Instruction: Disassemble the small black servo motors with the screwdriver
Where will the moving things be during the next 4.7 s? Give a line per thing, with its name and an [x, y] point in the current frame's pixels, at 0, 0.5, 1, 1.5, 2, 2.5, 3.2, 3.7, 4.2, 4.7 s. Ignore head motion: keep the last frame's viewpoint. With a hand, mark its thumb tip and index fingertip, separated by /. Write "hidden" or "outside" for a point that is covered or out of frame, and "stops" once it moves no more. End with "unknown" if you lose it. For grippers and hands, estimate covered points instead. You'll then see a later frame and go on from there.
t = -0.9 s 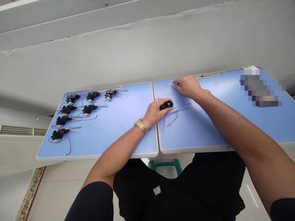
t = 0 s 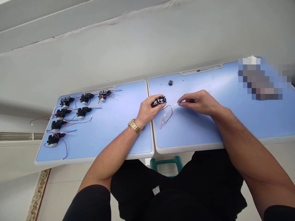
thin silver screwdriver: [186, 101] [220, 73] [207, 81] [208, 77] [210, 75] [215, 71] [175, 87] [178, 88] [185, 90] [184, 89]
clear tube with blue and orange ends: [171, 107] [197, 68] [195, 78] [195, 75] [195, 74] [199, 74] stops
right hand: [180, 105]/[177, 105] [204, 79]/[205, 80] [201, 86]/[200, 86] [199, 82]/[198, 83] [203, 81]/[202, 82] [208, 75]/[207, 71] [177, 90]/[169, 88] [177, 88]/[176, 92] [178, 88]/[182, 91] [178, 88]/[184, 92]

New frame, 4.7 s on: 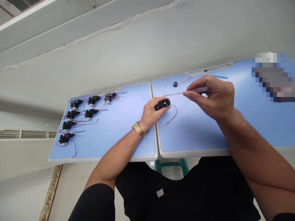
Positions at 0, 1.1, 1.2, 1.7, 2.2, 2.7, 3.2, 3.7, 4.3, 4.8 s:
thin silver screwdriver: [189, 92] [185, 96] [185, 96] [179, 102] [182, 100] [183, 99] stops
left hand: [168, 107]/[168, 100] [168, 108]/[169, 101] [168, 108]/[169, 101] [168, 108]/[169, 102] [168, 109]/[170, 103] [168, 108]/[170, 103] [168, 108]/[170, 102] [168, 108]/[170, 102] [170, 109]/[171, 103] [171, 111]/[172, 105]
right hand: [182, 91]/[189, 95] [180, 94]/[185, 100] [181, 94]/[185, 101] [177, 100]/[179, 106] [180, 100]/[178, 101] [180, 99]/[179, 96] [181, 96]/[180, 99] [181, 97]/[177, 95] [182, 95]/[181, 99] [183, 97]/[177, 98]

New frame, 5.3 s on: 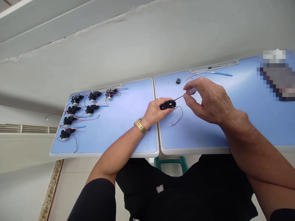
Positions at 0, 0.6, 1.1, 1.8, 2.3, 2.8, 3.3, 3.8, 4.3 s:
thin silver screwdriver: [187, 93] [187, 94] [187, 94] [188, 93] [188, 93] [189, 93] [189, 96] [187, 97] [182, 102]
right hand: [185, 94]/[182, 95] [188, 93]/[184, 96] [185, 94]/[181, 94] [186, 93]/[183, 92] [189, 92]/[185, 93] [191, 90]/[187, 94] [189, 93]/[185, 96] [187, 94]/[183, 100] [180, 101]/[183, 105]

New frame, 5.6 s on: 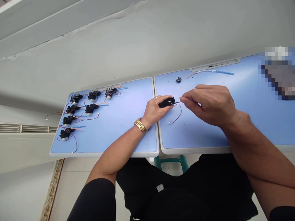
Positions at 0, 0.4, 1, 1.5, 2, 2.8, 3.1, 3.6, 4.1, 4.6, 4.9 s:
thin silver screwdriver: [181, 102] [181, 101] [183, 101] [182, 101] [183, 100] [185, 99] [185, 99] [186, 99] stops
right hand: [183, 98]/[185, 104] [182, 99]/[184, 107] [182, 101]/[182, 103] [181, 100]/[181, 103] [184, 99]/[179, 100] [185, 95]/[180, 97] [183, 97]/[181, 98] [185, 97]/[179, 96] [185, 98]/[178, 97] [182, 97]/[182, 95] [187, 96]/[178, 95]

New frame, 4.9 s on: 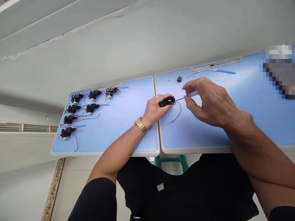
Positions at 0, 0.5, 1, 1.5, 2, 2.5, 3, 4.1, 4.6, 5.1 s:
thin silver screwdriver: [188, 96] [188, 95] [188, 96] [188, 95] [189, 95] [190, 94] [190, 86] [192, 86] [190, 88] [192, 86]
right hand: [187, 95]/[178, 94] [184, 96]/[181, 95] [185, 94]/[184, 95] [189, 92]/[182, 94] [189, 92]/[180, 93] [190, 91]/[183, 90] [190, 85]/[186, 84] [192, 85]/[187, 84] [189, 86]/[184, 86] [192, 83]/[188, 84]

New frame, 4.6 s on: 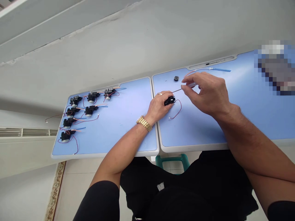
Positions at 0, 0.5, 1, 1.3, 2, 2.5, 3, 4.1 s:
black servo motor with red wire: [169, 101] [168, 100] [163, 99] [164, 99] [164, 99] [166, 103] [167, 99] [163, 100]
right hand: [185, 86]/[180, 85] [188, 82]/[184, 83] [186, 87]/[182, 90] [185, 88]/[181, 90] [186, 87]/[181, 89] [188, 85]/[182, 85] [188, 83]/[184, 82] [191, 85]/[184, 91]

